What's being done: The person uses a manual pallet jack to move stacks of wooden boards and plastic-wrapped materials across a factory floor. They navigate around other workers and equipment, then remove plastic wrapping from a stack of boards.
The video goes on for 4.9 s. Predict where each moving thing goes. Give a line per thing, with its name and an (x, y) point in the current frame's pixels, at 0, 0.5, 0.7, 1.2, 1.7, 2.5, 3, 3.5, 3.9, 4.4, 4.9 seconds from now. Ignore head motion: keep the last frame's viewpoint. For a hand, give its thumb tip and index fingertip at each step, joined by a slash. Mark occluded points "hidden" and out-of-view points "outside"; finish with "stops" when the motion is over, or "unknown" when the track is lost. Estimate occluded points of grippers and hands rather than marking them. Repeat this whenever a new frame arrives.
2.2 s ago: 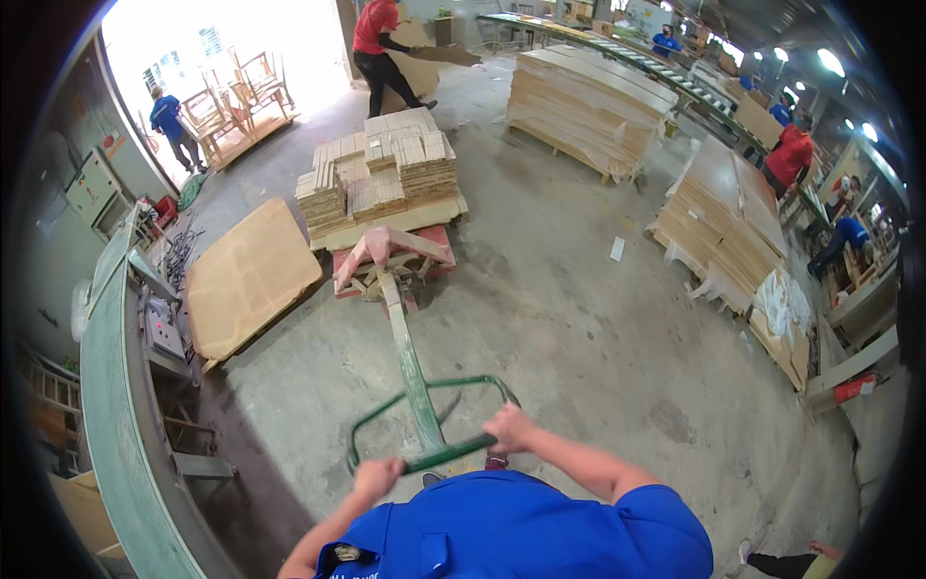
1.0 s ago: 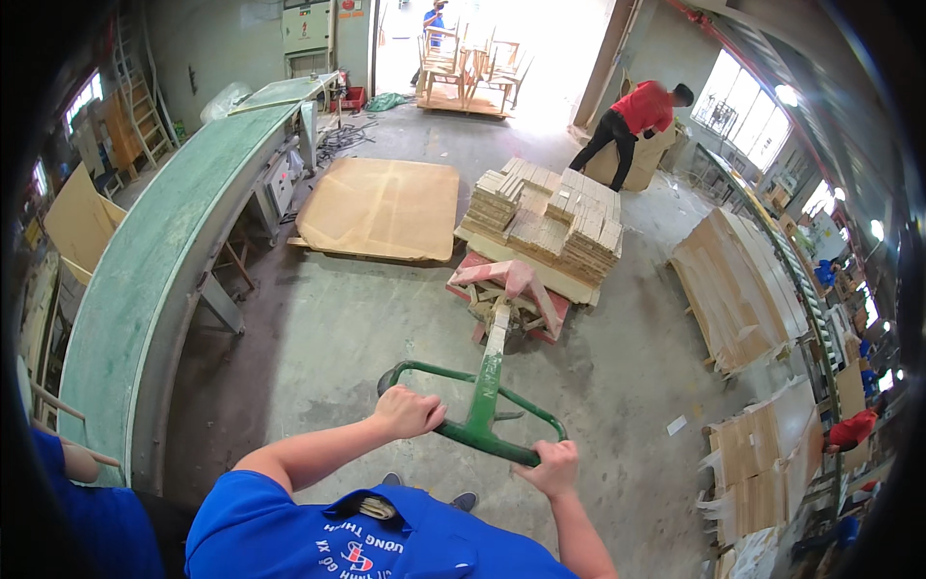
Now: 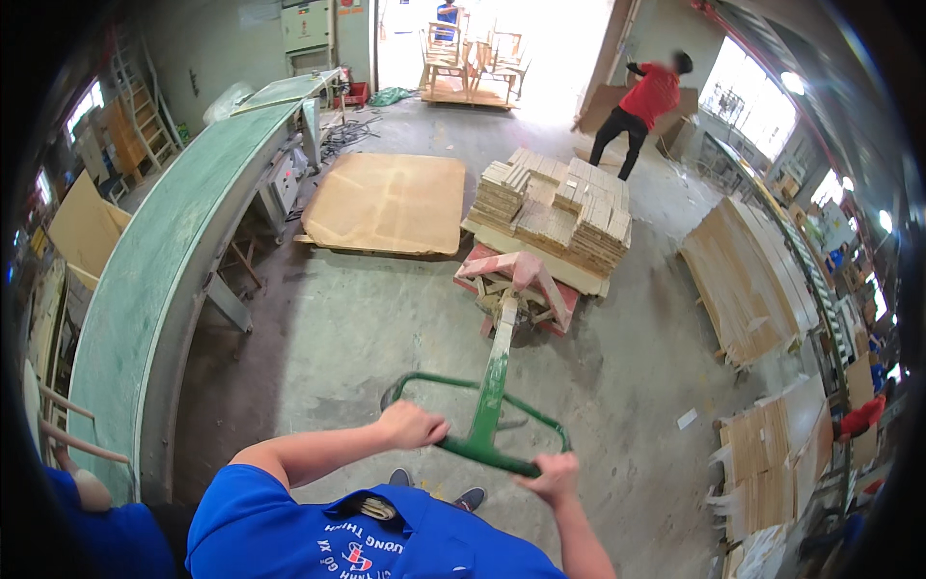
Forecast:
red pallet jack with green handle: (509, 307) (511, 311) (513, 309) (526, 302) (553, 278) (543, 177) (541, 178) (558, 154) (564, 132) (554, 104) (537, 72)
pallet of stacked wooden slats: (550, 217) (555, 219) (558, 215) (571, 214) (588, 200) (553, 132) (551, 136) (565, 118) (571, 104) (564, 78) (552, 58)
left hand: (442, 428)/(427, 429) (440, 426)/(426, 428) (444, 430)/(427, 430) (432, 350)/(426, 353) (476, 181)/(473, 196) (527, 98)/(523, 105) (545, 92)/(541, 98) (552, 77)/(546, 83) (560, 74)/(554, 79) (561, 71)/(556, 70) (520, 53)/(517, 53)
right hand: (515, 479)/(537, 473) (508, 477)/(532, 472) (509, 474)/(538, 471) (561, 417)/(583, 416) (650, 259)/(649, 267) (652, 145)/(647, 157) (650, 136)/(645, 146) (640, 111)/(637, 120) (632, 98)/(628, 104) (618, 83)/(613, 88) (586, 68)/(582, 72)

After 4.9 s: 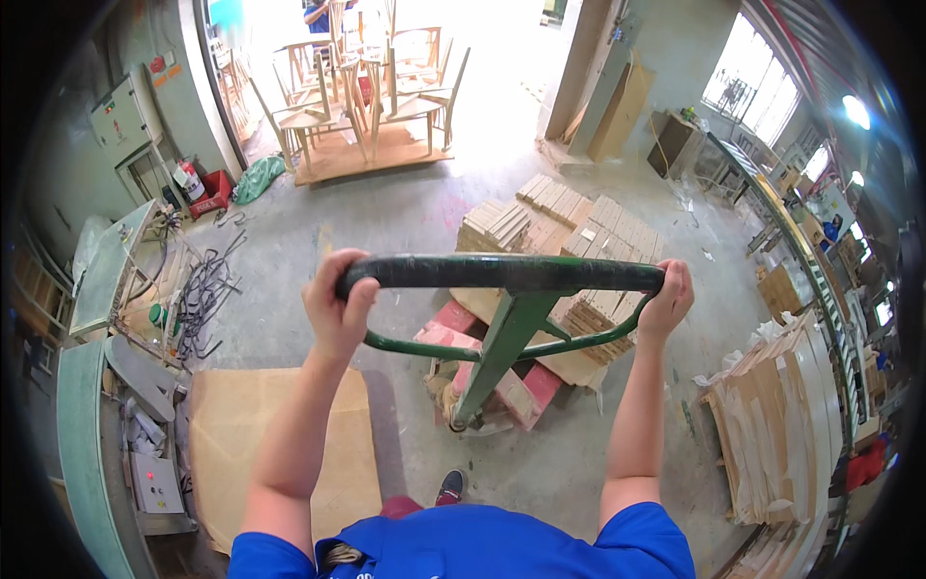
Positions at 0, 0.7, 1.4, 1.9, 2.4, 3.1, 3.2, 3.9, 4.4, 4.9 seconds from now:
red pallet jack with green handle: (477, 391) (435, 184) (467, 112) (491, 103) (540, 111) (605, 147) (612, 151) (660, 179) (697, 198) (720, 216)
pallet of stacked wooden slats: (550, 246) (491, 116) (527, 78) (536, 73) (572, 86) (618, 113) (625, 116) (662, 140) (690, 152) (705, 167)
left hand: (375, 278)/(365, 261) (412, 123)/(407, 114) (433, 58)/(447, 69) (501, 59)/(511, 71) (587, 74)/(594, 89) (670, 112)/(673, 125) (678, 119)/(681, 131) (722, 152)/(723, 164) (736, 163)/(738, 175) (753, 176)/(754, 186)
right hand: (678, 262)/(657, 272) (601, 129)/(588, 139) (560, 103)/(559, 108) (595, 104)/(591, 109) (612, 104)/(613, 111) (702, 155)/(699, 163) (707, 158)/(704, 168) (759, 201)/(753, 210) (788, 232)/(781, 236) (809, 248)/(803, 253)

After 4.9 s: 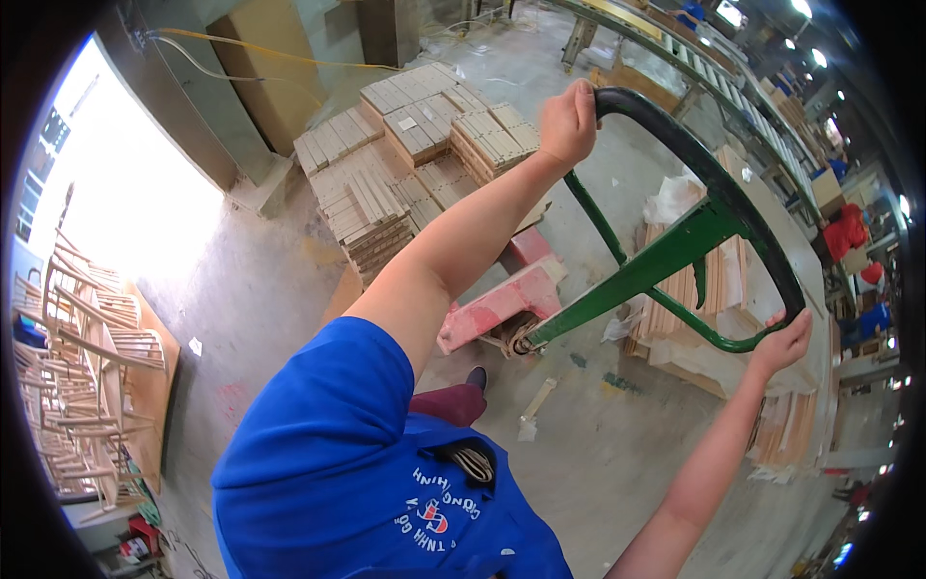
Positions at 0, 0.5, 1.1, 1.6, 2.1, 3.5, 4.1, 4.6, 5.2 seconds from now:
red pallet jack with green handle: (532, 326) (600, 246) (626, 193) (604, 193) (625, 231) (674, 331) (704, 296) (709, 306) (710, 314)
pallet of stacked wooden slats: (412, 171) (479, 113) (506, 95) (456, 101) (493, 127) (591, 199) (652, 190) (664, 204) (691, 236)
left hand: (585, 84)/(595, 106) (624, 84)/(628, 98) (644, 90)/(639, 91) (619, 76)/(630, 103) (644, 129)/(660, 162) (663, 236)/(666, 245) (763, 347)/(758, 327) (781, 334)/(777, 321) (765, 332)/(763, 321)
right hand: (808, 312)/(788, 311) (805, 230)/(786, 227) (750, 140)/(754, 135) (749, 111)/(733, 112) (778, 171)/(760, 171) (805, 228)/(788, 225) (784, 172)/(771, 180) (761, 138)/(749, 150) (722, 120)/(713, 135)

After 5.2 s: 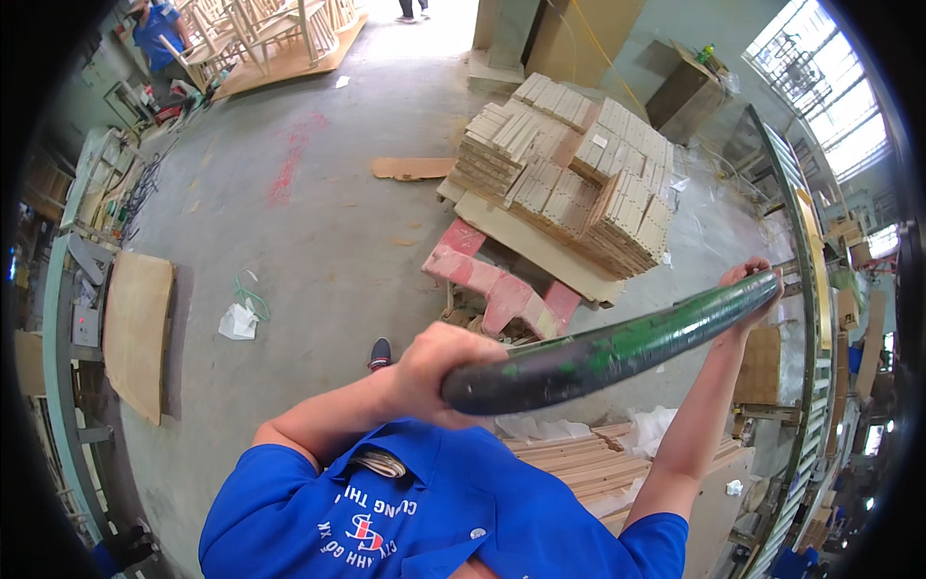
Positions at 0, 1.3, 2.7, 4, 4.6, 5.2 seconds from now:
red pallet jack with green handle: (499, 307) (520, 287) (601, 35) stops
pallet of stacked wooden slats: (564, 185) (539, 178) (589, 148) stops
yellow air hose: (600, 51) (600, 51) (600, 51) (563, 29) (584, 21) (575, 73)
white hose with blue connector: (561, 22) (561, 22) (561, 22) (579, 2) (582, 13) (571, 41)
left hand: (499, 406)/(507, 364) (634, 210)/(638, 200) (509, 104)/(504, 103) (598, 47)/(603, 45) (576, 17)/(580, 24) (567, 29)/(564, 31)
right hand: (779, 267)/(752, 263) (638, 392)/(635, 390) (693, 362)/(686, 359) (592, 90)/(578, 92) (645, 43)/(637, 40) (622, 125)/(614, 117)

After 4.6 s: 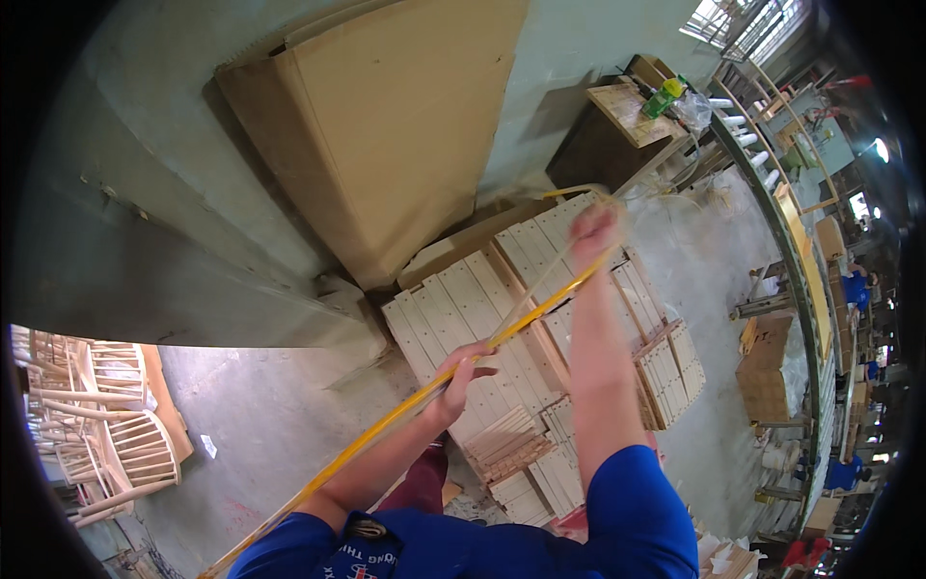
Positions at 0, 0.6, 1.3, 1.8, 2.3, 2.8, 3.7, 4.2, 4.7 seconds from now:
yellow air hose: (499, 340) (538, 442) (484, 422) (495, 434) (487, 438) (465, 334) (591, 400) outside outside
white hose with blue connector: (489, 345) (502, 426) (403, 472) (399, 496) (399, 490) (412, 364) (525, 474) outside hidden
left hand: (478, 360)/(499, 367) (490, 446)/(486, 451) (392, 497)/(396, 500) (386, 507)/(394, 509) (384, 501)/(392, 508) (405, 396)/(414, 405) (536, 474)/(537, 470) (564, 531)/(565, 528) (534, 560)/(540, 551)
right hand: (619, 213)/(603, 219) (633, 437)/(613, 422) (563, 316)/(582, 293) (468, 318)/(479, 330) (487, 350)/(480, 354) (527, 233)/(524, 230) (730, 480)/(719, 482) (594, 539)/(591, 536) outside

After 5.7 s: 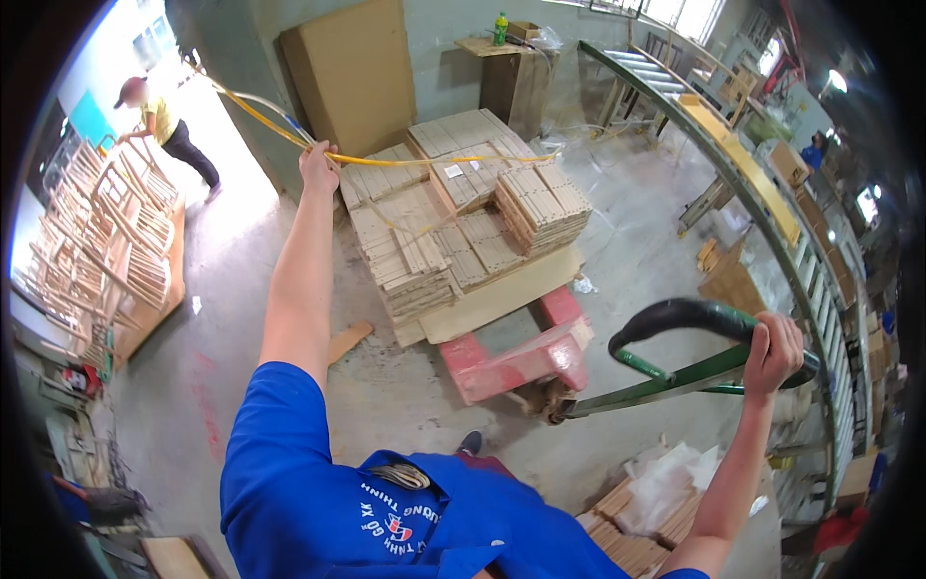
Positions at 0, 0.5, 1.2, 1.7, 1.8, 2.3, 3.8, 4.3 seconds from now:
red pallet jack with green handle: (543, 379) (571, 388) (632, 457) (667, 455) (680, 451) (713, 373) (578, 330) (607, 330)
pallet of stacked wooden slats: (460, 217) (484, 229) (502, 266) (527, 272) (528, 264) (553, 244) (501, 220) (501, 220)
yellow air hose: (369, 162) (407, 153) (407, 153) (407, 153) (407, 153) (407, 153) (407, 153) hidden
white hose with blue connector: (297, 127) (587, 351) (587, 351) (587, 351) (587, 351) (587, 351) hidden hidden
left hand: (328, 139)/(322, 141) (427, 184)/(424, 184) (690, 381)/(679, 357) (687, 378)/(679, 363) (685, 377)/(676, 362) (652, 378)/(648, 363) (715, 381)/(709, 368) (707, 395)/(697, 382)
right hand: (760, 319)/(763, 320) (777, 355)/(766, 333) (752, 317)/(748, 307) (756, 318)/(756, 310) (760, 317)/(759, 309) (782, 255)/(775, 257) (828, 295)/(807, 272) (822, 330)/(816, 308)

